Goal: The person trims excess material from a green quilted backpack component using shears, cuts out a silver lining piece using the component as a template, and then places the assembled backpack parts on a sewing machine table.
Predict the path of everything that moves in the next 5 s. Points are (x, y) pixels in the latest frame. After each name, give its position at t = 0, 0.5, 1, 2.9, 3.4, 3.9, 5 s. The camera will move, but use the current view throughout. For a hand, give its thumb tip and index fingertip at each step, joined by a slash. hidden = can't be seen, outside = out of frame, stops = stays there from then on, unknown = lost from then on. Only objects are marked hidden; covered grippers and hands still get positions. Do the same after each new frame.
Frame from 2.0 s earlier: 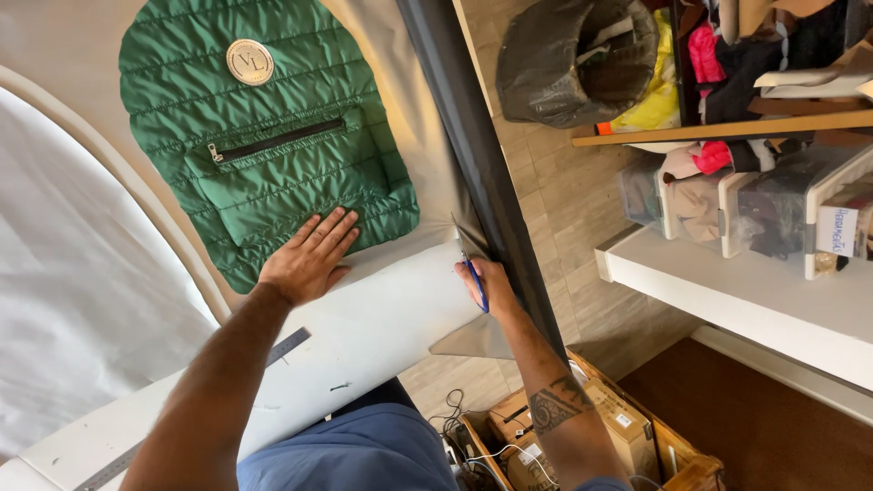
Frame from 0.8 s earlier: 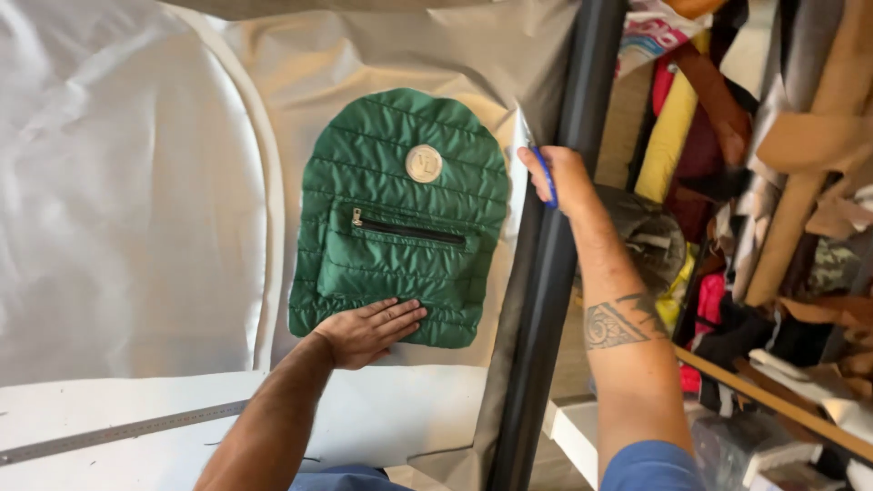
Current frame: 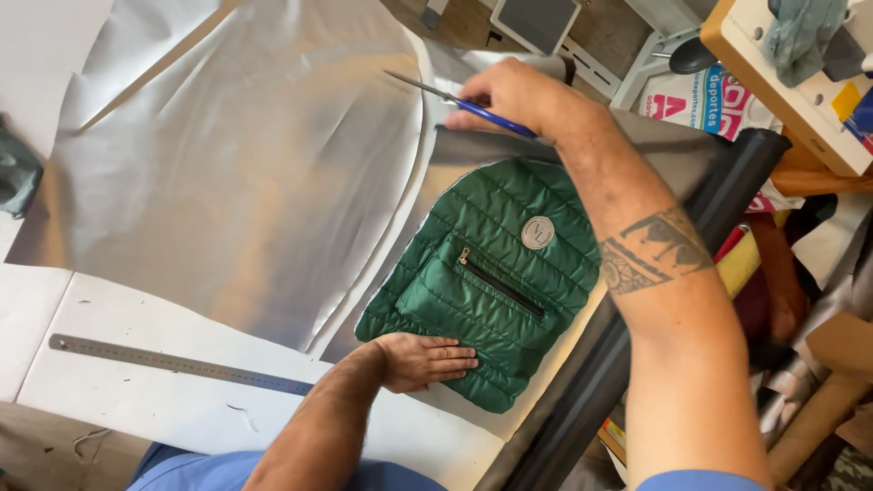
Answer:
green quilted backpack panel: (488, 280) (488, 280) (488, 280) (478, 485) hidden outside outside
blue-handled shears: (464, 104) (590, 375) (456, 459) hidden hidden hidden hidden
silver lining piece: (450, 157) (450, 157) (450, 157) (502, 314) outside outside outside
left hand: (428, 390)/(465, 371) (423, 386)/(462, 368) (362, 361)/(369, 327) (410, 405)/(421, 371) outside outside outside
right hand: (450, 128)/(466, 115) (587, 351)/(577, 356) (444, 452)/(469, 450) unknown

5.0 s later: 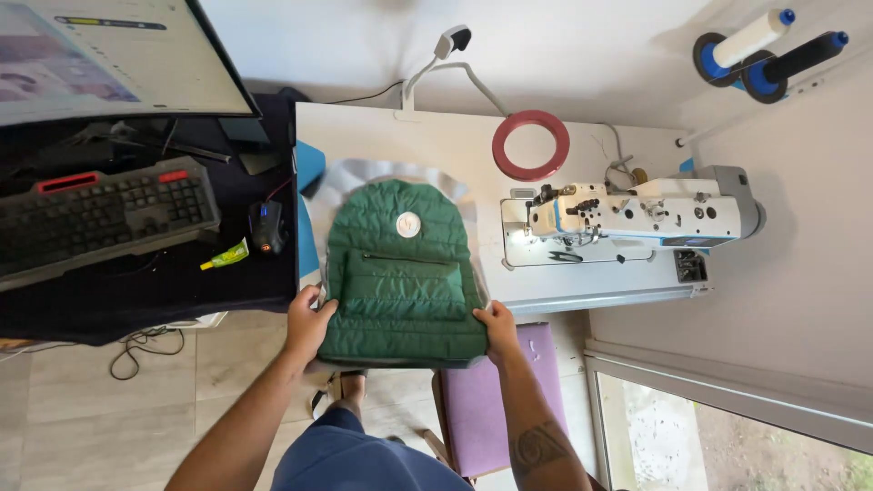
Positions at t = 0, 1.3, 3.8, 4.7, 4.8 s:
green quilted backpack panel: (400, 273) (401, 245) (426, 260) stops
silver lining piece: (396, 172) (332, 171) (488, 250) stops
wooden chair with purple seat: (491, 402) (519, 408) hidden hidden hidden
left hand: (334, 301)/(323, 300) (344, 295)/(330, 280) unknown
right hand: (474, 314)/(480, 312) outside (516, 282)/(524, 254) (526, 301)/(516, 273) (532, 312)/(530, 264)

